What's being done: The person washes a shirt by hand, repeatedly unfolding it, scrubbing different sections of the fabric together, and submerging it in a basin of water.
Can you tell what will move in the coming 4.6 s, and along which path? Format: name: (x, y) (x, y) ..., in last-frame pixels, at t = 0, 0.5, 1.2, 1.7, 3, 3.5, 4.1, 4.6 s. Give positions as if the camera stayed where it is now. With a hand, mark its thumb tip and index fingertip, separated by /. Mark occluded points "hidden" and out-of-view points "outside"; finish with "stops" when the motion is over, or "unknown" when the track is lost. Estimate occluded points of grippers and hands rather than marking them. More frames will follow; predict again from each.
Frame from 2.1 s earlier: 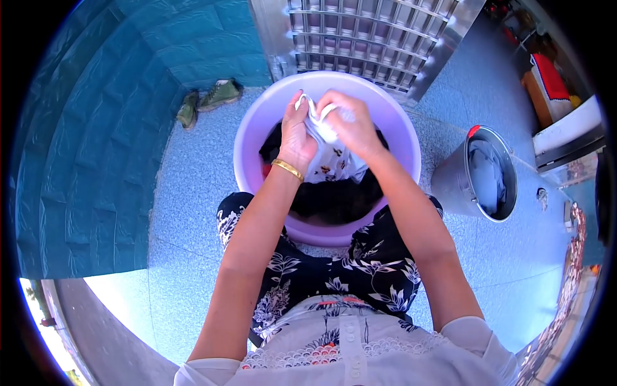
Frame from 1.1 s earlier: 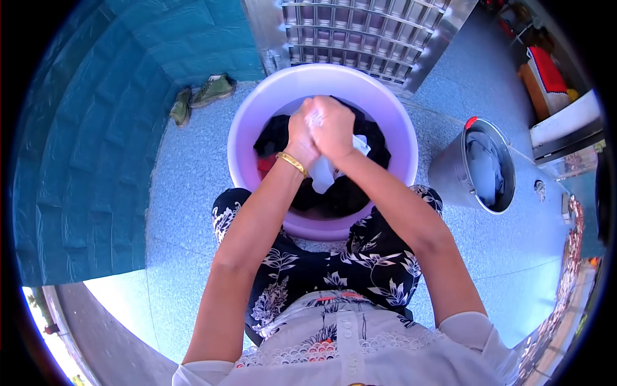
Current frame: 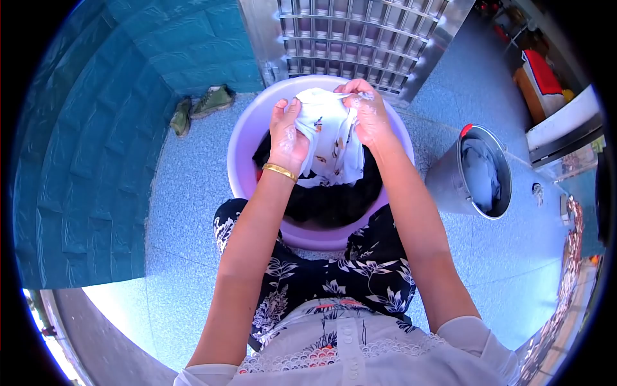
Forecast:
white printed shirt: (328, 138) (325, 165) (332, 162) (302, 146) (345, 125) (330, 179) (333, 177) (342, 163)
left hand: (296, 96)/(295, 100) (314, 121)/(322, 122) (299, 124)/(305, 128) (264, 70)/(275, 81) (364, 141)/(361, 116) (312, 192)/(309, 181) (295, 177)/(297, 174) (309, 114)/(309, 126)
right hand: (345, 102)/(345, 91) (320, 109)/(320, 120) (282, 144)/(291, 146) (320, 153)/(329, 147) (421, 186)/(421, 183) (393, 226)/(398, 222) (390, 223)/(395, 223) (417, 159)/(415, 161)

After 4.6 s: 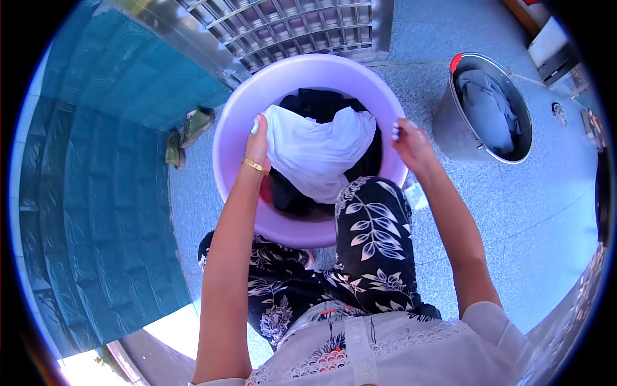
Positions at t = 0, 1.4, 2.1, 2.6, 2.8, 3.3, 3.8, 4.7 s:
white printed shirt: (318, 150) (256, 113) (296, 161) (284, 165) (289, 158) (258, 145) (252, 148) (284, 168)
left hand: (259, 116)/(271, 124) (194, 119)/(213, 102) (254, 107)/(266, 107) (252, 109)/(264, 109) (255, 109)/(270, 106) (231, 112)/(242, 95) (224, 110)/(241, 101) (250, 112)/(262, 108)
right hand: (399, 119)/(397, 123) (285, 64)/(279, 46) (256, 123)/(259, 120) (250, 134)/(253, 128) (253, 109)/(263, 109) (255, 93)/(250, 88) (233, 148)/(212, 135) (239, 123)/(248, 125)

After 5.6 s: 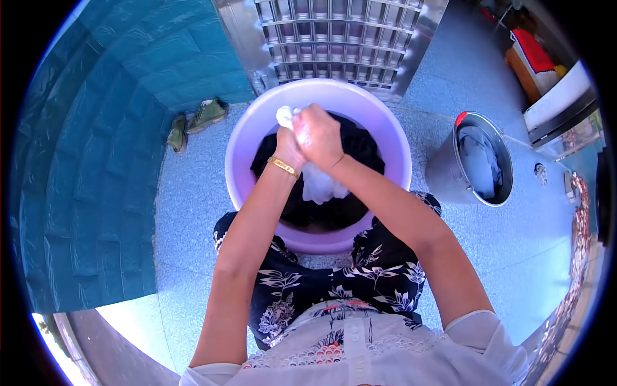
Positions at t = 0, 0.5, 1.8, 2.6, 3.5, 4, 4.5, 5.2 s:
white printed shirt: (318, 172) (309, 124) (316, 152) (298, 142) (295, 136) (331, 131) (339, 150) (313, 139)
left hand: (298, 107)/(313, 107) (319, 124)/(314, 116) (303, 118)/(314, 114) (277, 95)/(286, 90) (286, 104)/(287, 93) (284, 131)/(271, 130) (323, 128)/(319, 130) (276, 103)/(285, 100)
right hand: (293, 120)/(302, 120) (345, 72)/(335, 66) (310, 105)/(313, 113) (311, 133)/(303, 124) (311, 135)/(309, 129) (356, 81)/(355, 83) (361, 92)/(364, 95) (323, 106)/(309, 97)

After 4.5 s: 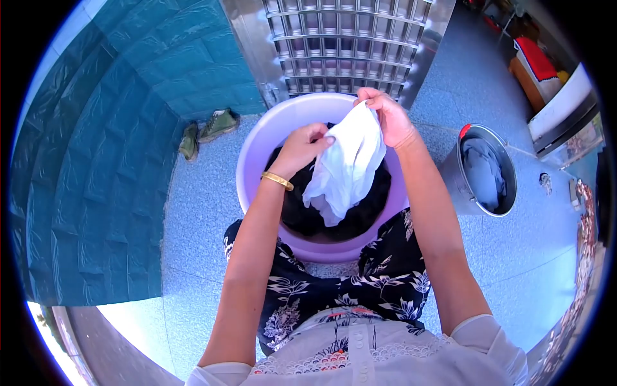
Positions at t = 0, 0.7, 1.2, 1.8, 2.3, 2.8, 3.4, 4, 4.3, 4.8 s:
white printed shirt: (347, 161) (323, 151) (331, 182) (322, 180) (325, 166) (339, 128) (319, 182) (318, 155) (339, 171) (348, 150)
left hand: (333, 141)/(329, 143) (288, 115)/(296, 113) (310, 128)/(322, 127) (304, 124)/(312, 127) (297, 107)/(311, 116) (314, 117)/(312, 113) (296, 121)/(306, 123) (311, 112)/(321, 117) (329, 146)/(352, 150) (314, 116)/(327, 126)
right hand: (368, 107)/(371, 109) (332, 120)/(320, 111) (310, 125)/(317, 132) (306, 129)/(311, 135) (309, 129)/(317, 133) (365, 90)/(368, 82) (297, 135)/(301, 140) (323, 170)/(326, 172) (322, 146)/(313, 139) (326, 138)/(314, 131)

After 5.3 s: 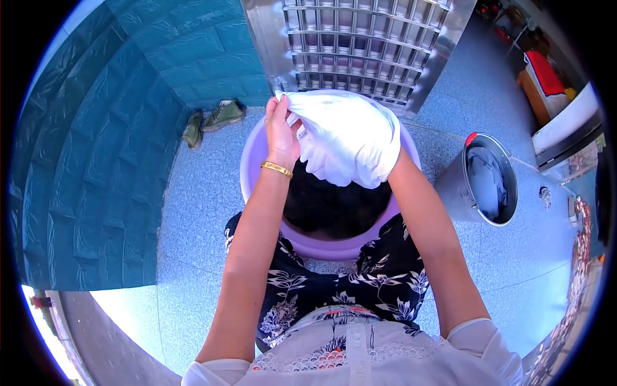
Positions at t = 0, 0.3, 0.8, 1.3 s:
white printed shirt: (345, 135) (345, 137) (332, 136) (318, 123)
left hand: (285, 96)/(287, 98) (279, 98)/(280, 99) (263, 94)/(266, 94) (250, 110)/(250, 106)
right hand: (349, 120)/(338, 112) (364, 104)/(355, 95) (356, 118)/(347, 111) (408, 118)/(404, 107)

